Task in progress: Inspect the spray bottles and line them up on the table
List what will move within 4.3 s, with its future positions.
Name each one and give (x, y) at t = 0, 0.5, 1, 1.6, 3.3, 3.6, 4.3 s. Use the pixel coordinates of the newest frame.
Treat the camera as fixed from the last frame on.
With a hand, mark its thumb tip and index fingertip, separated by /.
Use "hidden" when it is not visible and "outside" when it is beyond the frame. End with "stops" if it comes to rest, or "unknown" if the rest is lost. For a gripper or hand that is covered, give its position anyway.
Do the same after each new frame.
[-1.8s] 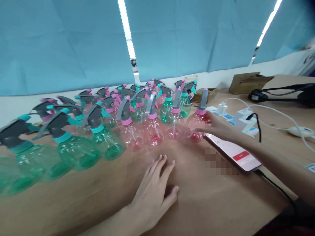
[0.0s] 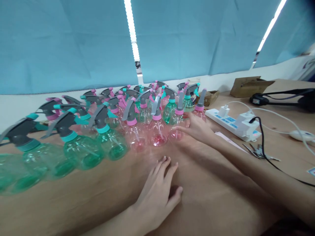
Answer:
green spray bottle: outside outside outside outside outside outside (129, 194)
left hand: (178, 187)/(178, 167) (178, 188)/(177, 167) (165, 200)/(166, 176) outside outside unknown
right hand: (175, 126)/(180, 114) (192, 124)/(195, 119) (165, 175)/(165, 172) outside unknown

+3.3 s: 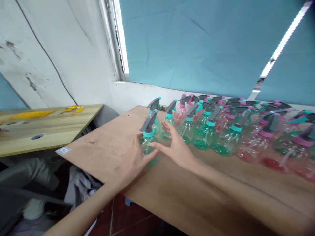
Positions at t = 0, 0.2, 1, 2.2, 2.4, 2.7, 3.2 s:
green spray bottle: (149, 144) (188, 149) (313, 179) (310, 162) (309, 162) stops
right hand: (152, 145)/(162, 119) (179, 146)/(193, 119) (289, 157)/(291, 156) (286, 153)/(272, 142) (288, 150)/(270, 142) (288, 153)/(270, 145) (287, 152)/(271, 149)

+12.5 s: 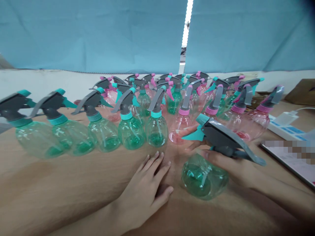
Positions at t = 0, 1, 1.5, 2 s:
right hand: (196, 147)/(193, 145) (201, 151)/(197, 150) (199, 151)/(191, 147) (196, 149)/(181, 133)

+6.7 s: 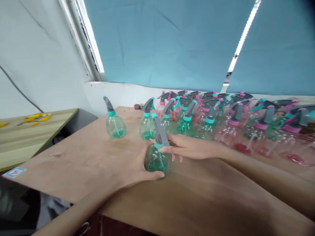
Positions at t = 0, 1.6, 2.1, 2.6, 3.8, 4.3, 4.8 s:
green spray bottle: (158, 156) hidden (237, 149) (239, 147) (239, 147) (240, 147) (241, 149)
left hand: (164, 174)/(163, 142) (227, 184)/(213, 151) (223, 182)/(211, 152) (223, 181)/(209, 155) (222, 181)/(212, 154) stops

